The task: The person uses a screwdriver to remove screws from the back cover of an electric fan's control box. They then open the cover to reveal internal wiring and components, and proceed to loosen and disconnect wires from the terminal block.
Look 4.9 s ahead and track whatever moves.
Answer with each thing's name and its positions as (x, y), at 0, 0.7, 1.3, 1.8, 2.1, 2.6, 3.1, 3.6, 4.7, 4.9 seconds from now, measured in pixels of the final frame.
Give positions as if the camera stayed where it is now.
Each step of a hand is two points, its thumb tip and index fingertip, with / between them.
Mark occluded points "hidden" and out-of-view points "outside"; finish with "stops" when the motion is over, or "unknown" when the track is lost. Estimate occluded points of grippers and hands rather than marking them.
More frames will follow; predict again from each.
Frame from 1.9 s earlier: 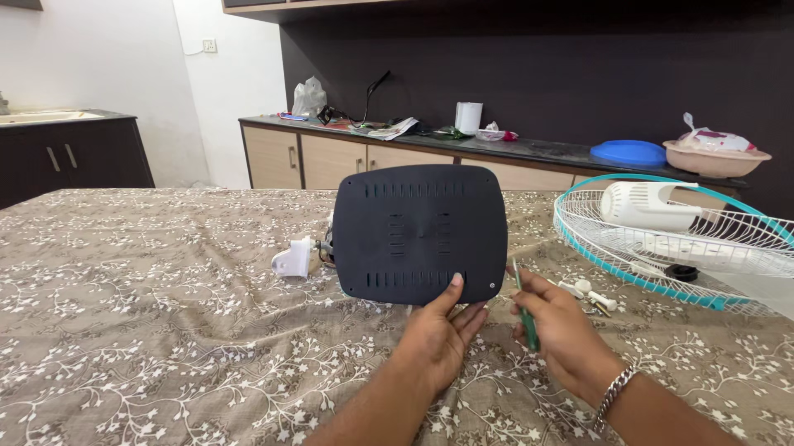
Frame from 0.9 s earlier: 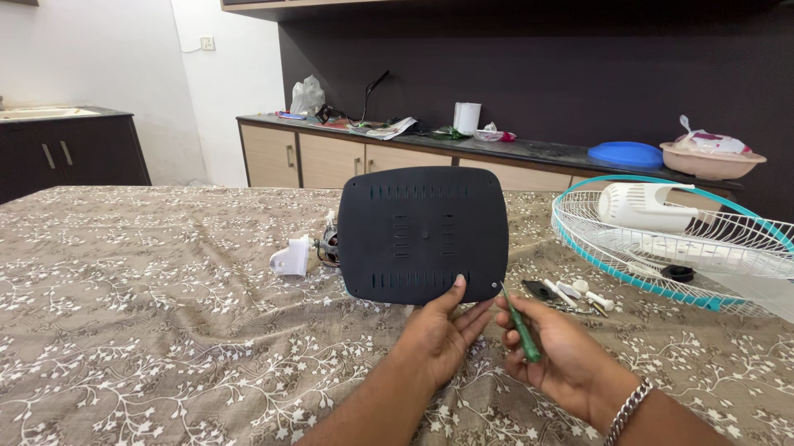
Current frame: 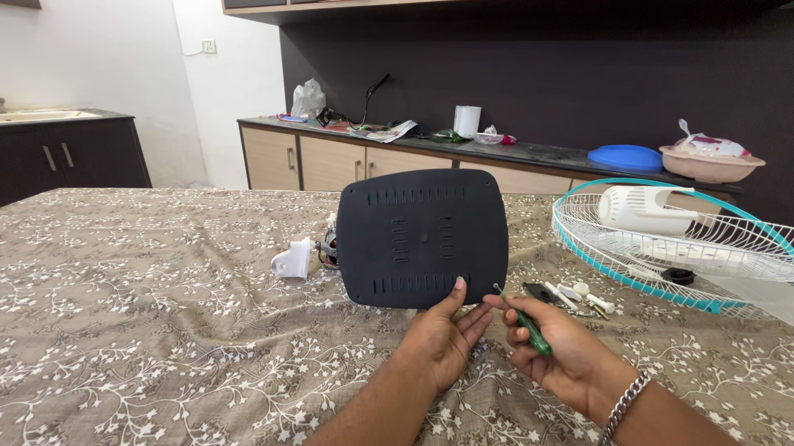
green-handled screwdriver: (526, 323) (530, 319) (517, 302) (516, 303) (512, 299) (507, 293) (535, 303) (504, 295) (514, 291) (526, 283)
right hand: (512, 298)/(489, 303) (510, 303)/(495, 311) (510, 290)/(499, 316) (507, 297)/(500, 320) (504, 298)/(520, 309) (500, 287)/(502, 306) (505, 291)/(495, 305) (504, 298)/(518, 309) (510, 303)/(509, 285) (501, 298)/(522, 291)

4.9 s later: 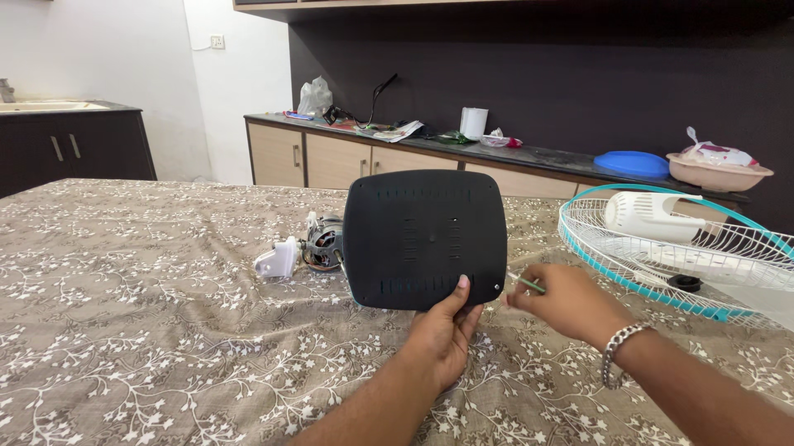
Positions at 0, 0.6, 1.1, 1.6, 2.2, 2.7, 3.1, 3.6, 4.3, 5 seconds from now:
green-handled screwdriver: (533, 286) (543, 323) (536, 319) (537, 318) (541, 315) (519, 292) (538, 318) (539, 319) (538, 310) (537, 312)
right hand: (508, 300)/(529, 294) (526, 294)/(500, 307) (524, 295)/(499, 307) (521, 293)/(502, 312) (511, 296)/(507, 304) (514, 293)/(532, 310) (516, 290)/(513, 307) (522, 293)/(496, 302) (520, 289)/(495, 297) (514, 293)/(499, 311)

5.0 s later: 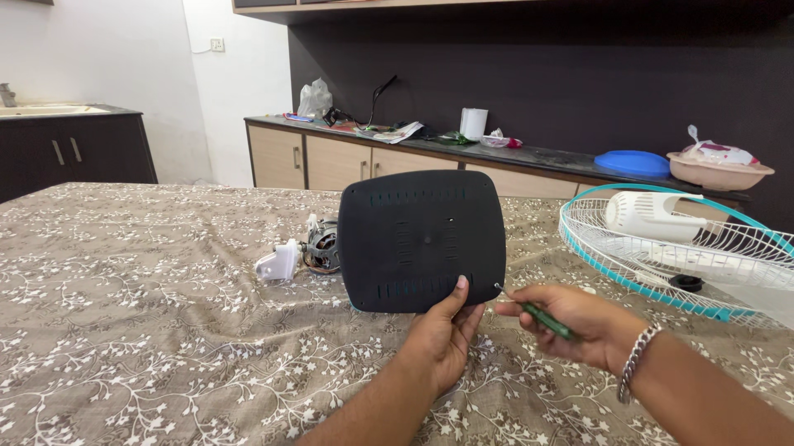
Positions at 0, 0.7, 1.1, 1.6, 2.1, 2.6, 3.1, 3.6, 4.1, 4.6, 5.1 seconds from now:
green-handled screwdriver: (537, 313) (515, 294) (516, 295) (539, 316) (521, 285) (525, 279) (529, 280) (520, 280) (520, 275) (529, 272) (533, 276)
right hand: (515, 294)/(499, 312) (514, 292)/(520, 292) (517, 298)/(524, 292) (519, 286)/(514, 293) (511, 294)/(521, 280) (512, 278)/(516, 273) (488, 291)/(508, 295) (493, 293)/(500, 291) (492, 289)/(500, 287) (489, 289)/(509, 290) (494, 293)/(504, 281)

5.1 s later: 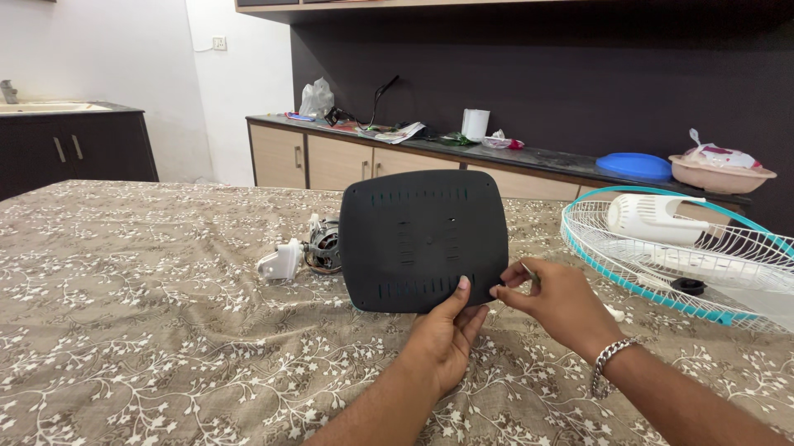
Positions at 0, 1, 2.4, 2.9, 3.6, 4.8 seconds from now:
black vented base cover: (424, 240) (427, 240) (427, 241) (427, 241) (461, 253) (428, 278)
teal fan base with attached motor: (421, 240) (423, 240) (423, 241) (425, 241) (442, 253) (420, 273)
green-handled screwdriver: (535, 278) (529, 277) (587, 277) (638, 311) (552, 306) (547, 317)
small silver screw: (499, 286) (497, 284) (552, 286) (603, 323) hidden hidden
left hand: (465, 283)/(466, 284) (467, 282)/(467, 283) (468, 285)/(461, 279) (467, 287)/(460, 283) (463, 288)/(460, 303) (429, 230)/(404, 197)
right hand: (495, 295)/(505, 283) (496, 292)/(505, 291) (552, 294)/(560, 292) (604, 330)/(613, 326) (505, 309)/(519, 318) (534, 291)/(522, 275)

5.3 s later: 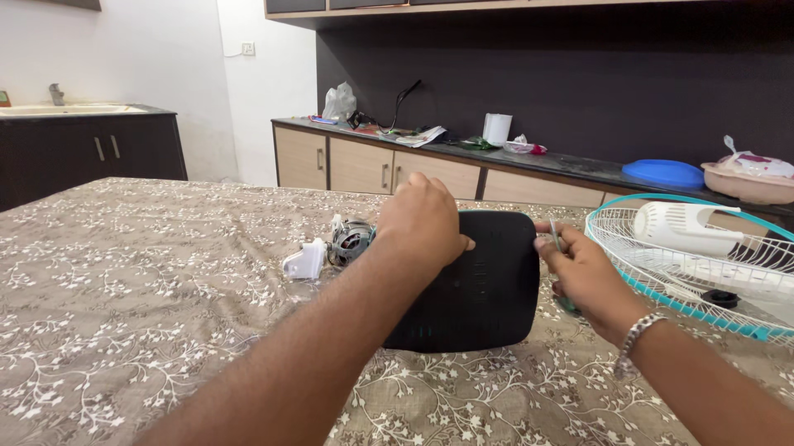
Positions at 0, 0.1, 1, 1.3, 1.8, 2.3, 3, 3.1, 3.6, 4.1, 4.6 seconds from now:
black vented base cover: (458, 282) (461, 286) (479, 307) (521, 343) (504, 413) (484, 414) (487, 416) (486, 415) (483, 419) (485, 419) (453, 371)
green-handled screwdriver: (561, 266) (556, 255) (577, 320) (610, 349) (582, 350) (590, 359) (575, 348) (581, 351) (564, 363) (564, 364) (571, 343)
left hand: (474, 250)/(425, 196) (477, 259)/(427, 206) (479, 292)/(470, 226) (504, 359)/(542, 327) outside/(536, 402) (539, 444)/(521, 359) outside/(500, 371) outside/(505, 365) outside/(487, 357) (514, 421)/(461, 374) (455, 280)/(450, 295)
right hand: (534, 243)/(530, 235) (512, 258)/(531, 247) (551, 271)/(547, 300) (590, 292)/(581, 337) (545, 361)/(550, 356) (568, 370)/(581, 353) (574, 352)/(578, 361) (556, 355)/(570, 369) (533, 410)/(557, 386) (535, 408)/(552, 388) (556, 315)/(535, 346)

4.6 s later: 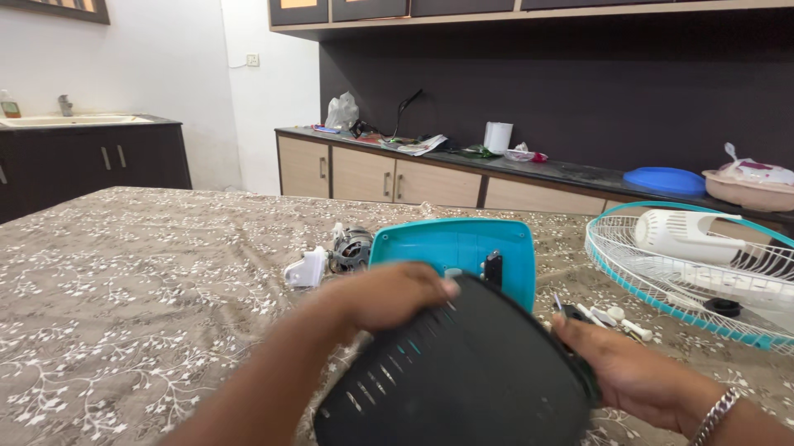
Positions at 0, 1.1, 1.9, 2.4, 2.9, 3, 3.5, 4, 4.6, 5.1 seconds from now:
black vented base cover: (457, 378) (191, 371) stops
green-handled screwdriver: (574, 351) (550, 326) (533, 291) (530, 289) (514, 262) (513, 261) (522, 256) (540, 258) (532, 266) (533, 263)
left hand: (458, 287)/(453, 301) (220, 284)/(192, 269) (495, 266)/(499, 254) (493, 268)/(500, 254) (498, 267)/(505, 252) (500, 268)/(502, 256) (493, 257)/(497, 252) stops
right hand: (559, 322)/(538, 353) (538, 303)/(521, 315) (524, 268)/(502, 278) (521, 271)/(501, 278) (521, 263)/(527, 279) (518, 259)/(524, 279) (503, 255)/(518, 250) (531, 272)/(534, 249) (526, 279)/(517, 254) (535, 278)/(530, 245)

